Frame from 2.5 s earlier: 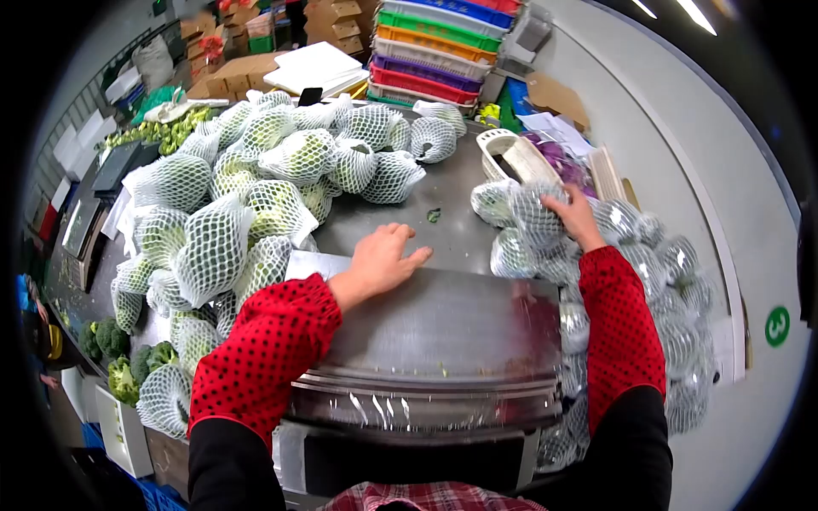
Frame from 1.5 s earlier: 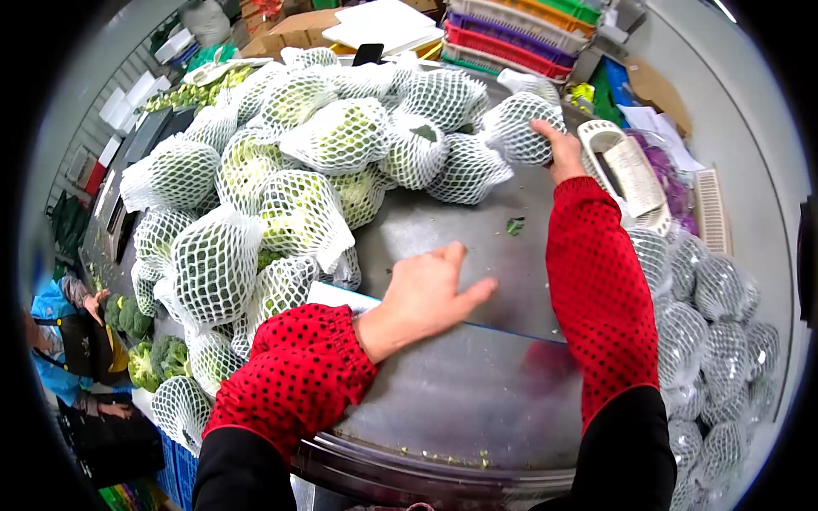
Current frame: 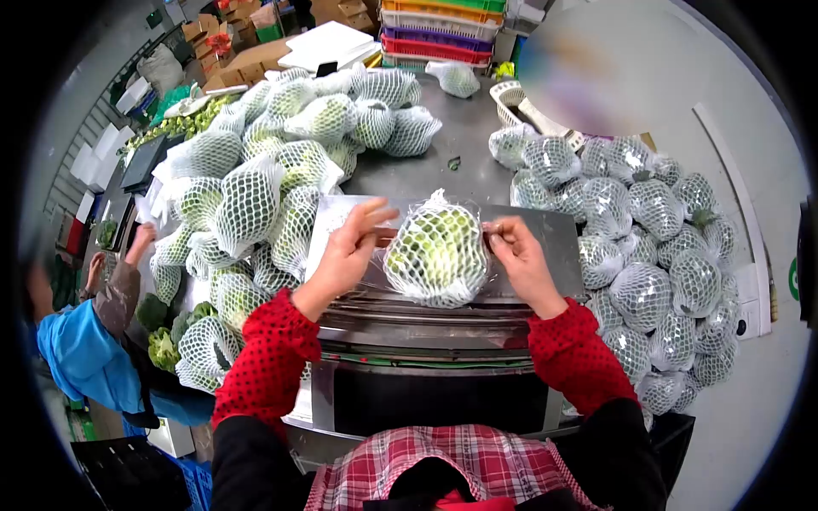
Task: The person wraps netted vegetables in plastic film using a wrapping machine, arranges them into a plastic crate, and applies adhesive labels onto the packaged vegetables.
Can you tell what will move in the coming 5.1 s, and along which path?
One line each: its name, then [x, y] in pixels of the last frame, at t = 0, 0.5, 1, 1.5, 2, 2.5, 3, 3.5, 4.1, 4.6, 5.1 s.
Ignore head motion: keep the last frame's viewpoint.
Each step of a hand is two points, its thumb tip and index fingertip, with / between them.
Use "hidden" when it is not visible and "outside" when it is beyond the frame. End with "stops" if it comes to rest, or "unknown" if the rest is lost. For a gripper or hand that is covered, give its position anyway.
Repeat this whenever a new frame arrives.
netted green vegetable: [437, 253] [424, 379] [409, 437] [403, 481] [571, 250] hidden hidden hidden [577, 187] stops
netted green vegetable: [454, 77] [454, 77] [454, 77] [454, 77] [454, 77] [453, 79] [449, 111] [470, 140] [444, 251] [461, 242] [461, 242]
left hand: [377, 240]/[390, 211] [387, 415]/[388, 361] [300, 446]/[319, 467] [398, 466]/[416, 440] [464, 295]/[458, 259] [462, 200]/[451, 210] [463, 195]/[449, 204] [444, 136]/[418, 115] [402, 277]/[387, 259] [360, 324]/[331, 329] [321, 233]/[309, 256]
right hand: [492, 240]/[487, 220] [484, 399]/[470, 372] [507, 403]/[502, 419] [412, 480]/[396, 463] [620, 262]/[610, 235] [459, 75]/[463, 53] [448, 80]/[459, 66] [445, 112]/[454, 99] [466, 257]/[466, 229] [515, 328]/[522, 336] [638, 255]/[627, 277]

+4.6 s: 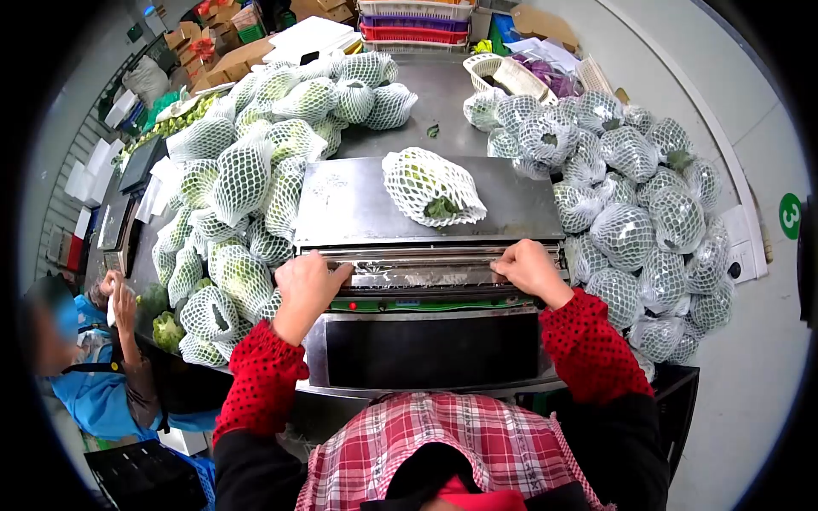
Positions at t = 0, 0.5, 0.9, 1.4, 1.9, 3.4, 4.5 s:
netted green vegetable: [432, 187] [432, 187] [434, 195] [405, 345] [406, 409] hidden hidden
netted green vegetable: [387, 106] [387, 106] [387, 106] [387, 106] [387, 106] [387, 106] [432, 127]
left hand: [345, 266]/[318, 274] [299, 160]/[289, 177] [394, 194]/[412, 157] [349, 346]/[367, 343] [319, 397]/[323, 414] [384, 257]/[374, 239] [382, 146]/[359, 134]
right hand: [493, 264]/[503, 273] [592, 167]/[584, 187] [468, 194]/[458, 165] [475, 328]/[454, 335] [495, 376]/[492, 396] [504, 47]/[515, 47] [429, 92]/[426, 87]

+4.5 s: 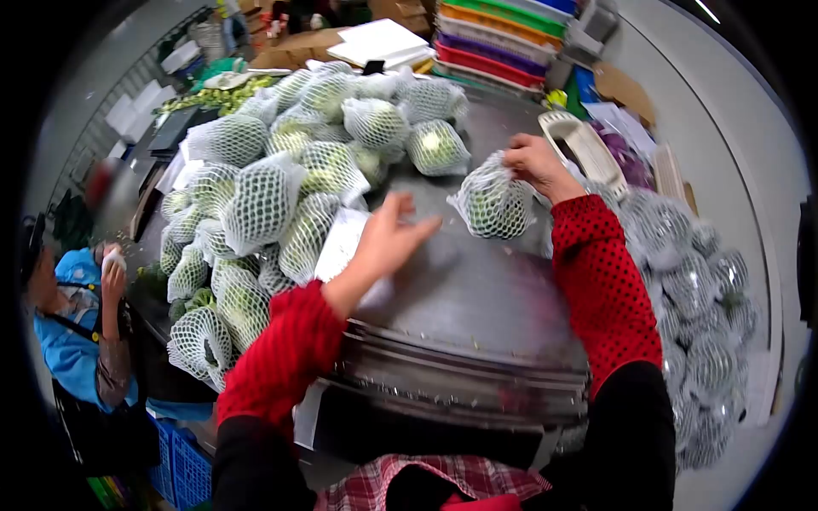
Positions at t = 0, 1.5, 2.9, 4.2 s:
netted green vegetable: [495, 201] [463, 306] [404, 439] [446, 478]
left hand: [433, 224]/[409, 195] [336, 358]/[308, 350] [351, 450]/[368, 449] [413, 502]/[423, 476]
right hand: [503, 161]/[501, 153] [548, 379]/[564, 385] [477, 465]/[459, 454] outside/[504, 504]

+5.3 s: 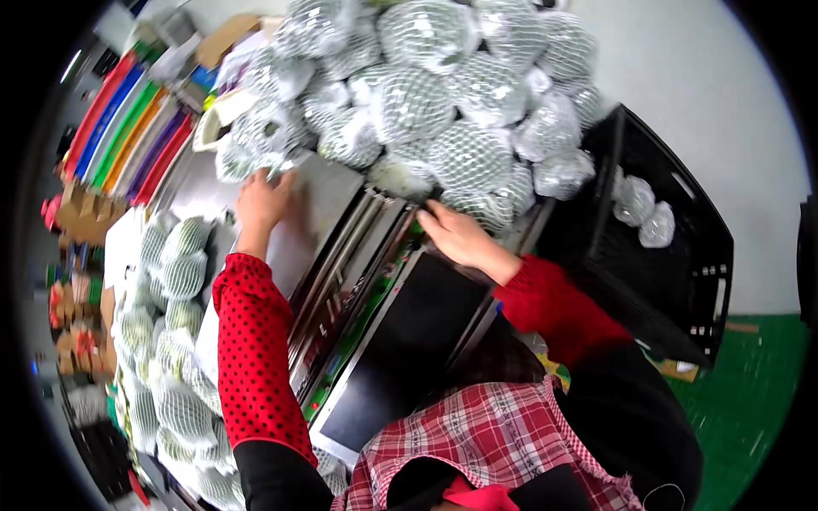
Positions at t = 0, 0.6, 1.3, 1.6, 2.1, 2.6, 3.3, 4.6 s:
film wrapping machine: [351, 300] [320, 316] [325, 346] [283, 376] [262, 408] [276, 387] [282, 411] [282, 411]
netted green vegetable: [479, 207] [479, 207] [479, 207] [479, 207] [479, 207] [479, 207] [468, 286] [524, 120]
left hand: [291, 172]/[265, 172] [286, 180]/[276, 196] [240, 259]/[233, 268] [208, 309]/[208, 313] [201, 319]/[202, 326] [200, 308]/[186, 311] [452, 317]/[427, 283] [524, 140]/[510, 132]
right hand: [422, 213]/[431, 204] [411, 176]/[412, 196] [383, 268]/[382, 286] [325, 343]/[328, 349] [342, 345]/[337, 353] [453, 334]/[458, 323] [486, 301]/[482, 237] [672, 234]/[680, 204]

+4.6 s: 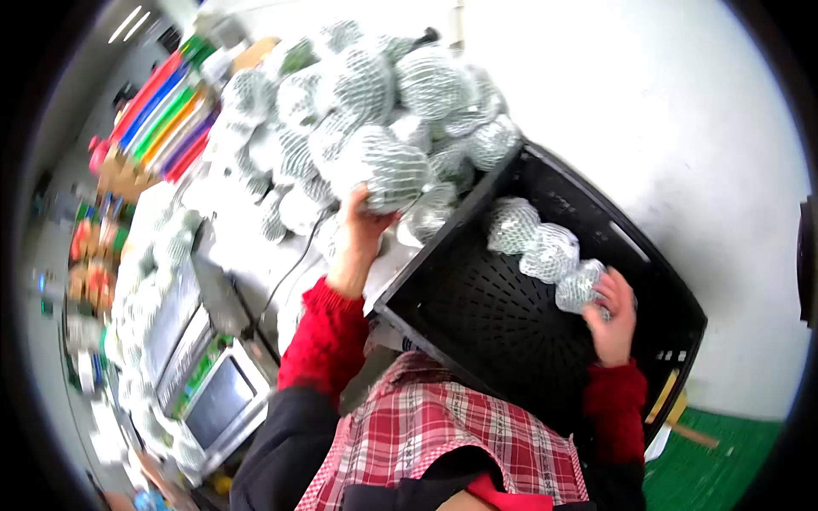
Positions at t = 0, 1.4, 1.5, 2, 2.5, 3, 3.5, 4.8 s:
netted green vegetable: [381, 169] hidden hidden hidden [600, 304] stops
netted green vegetable: hidden [358, 81] [357, 80] [448, 205] [431, 281] [443, 291] stops
netted green vegetable: [432, 82] [432, 82] [418, 79] [546, 245] [491, 342] [483, 338] stops
netted green vegetable: hidden hidden hidden hidden hidden [299, 321] [330, 254] [526, 381]
netted green vegetable: hidden hidden hidden hidden hidden [402, 225] [494, 217] [570, 396]
left hand: [363, 188]/[374, 180] [390, 99]/[331, 57] [388, 108]/[341, 60] [443, 253]/[461, 158] [459, 316]/[473, 288] [316, 343]/[281, 312] [271, 264]/[295, 240] [537, 359]/[532, 349]
right hand: [581, 308]/[607, 271] [497, 153]/[532, 114] [412, 111]/[447, 48] [563, 250]/[584, 211] [509, 341]/[525, 321] [420, 237]/[399, 191] [551, 203]/[544, 180] [578, 394]/[584, 395]

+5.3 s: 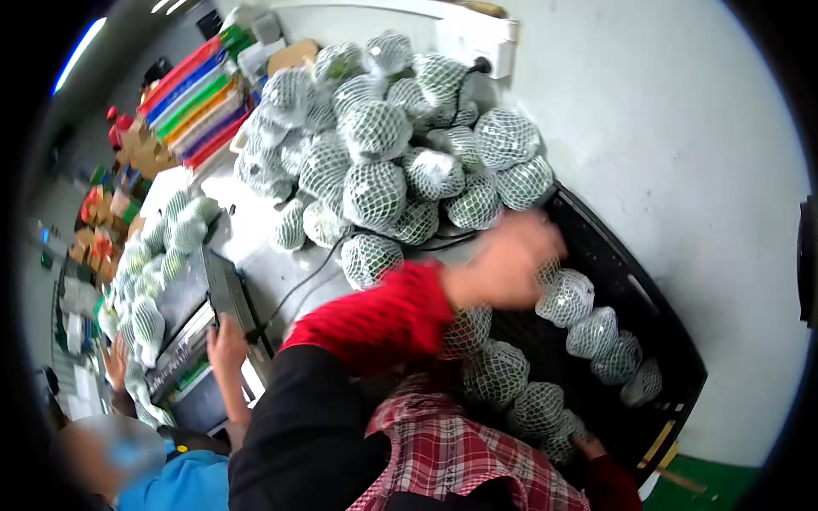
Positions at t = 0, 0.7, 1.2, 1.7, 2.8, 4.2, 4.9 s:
netted green vegetable: [562, 437] [602, 426] [562, 430] [539, 423] [557, 440] stops
netted green vegetable: hidden [643, 367] [601, 439] [575, 445] hidden hidden hidden
netted green vegetable: [371, 259] hidden hidden hidden [348, 264] [581, 330] [557, 337]
netted green vegetable: hidden hidden hidden hidden [437, 218] [512, 299] [512, 299]
left hand: [542, 293]/[557, 248] [623, 387]/[666, 333] [552, 436]/[583, 414] [549, 437]/[580, 416] [349, 272]/[330, 256] [581, 348]/[562, 298] [552, 361]/[556, 307]
right hand: [571, 438]/[579, 435] [618, 395]/[655, 325] [591, 435]/[626, 428] [577, 472]/[603, 423] [458, 220]/[447, 189] [602, 327]/[581, 316] [589, 335]/[567, 332]

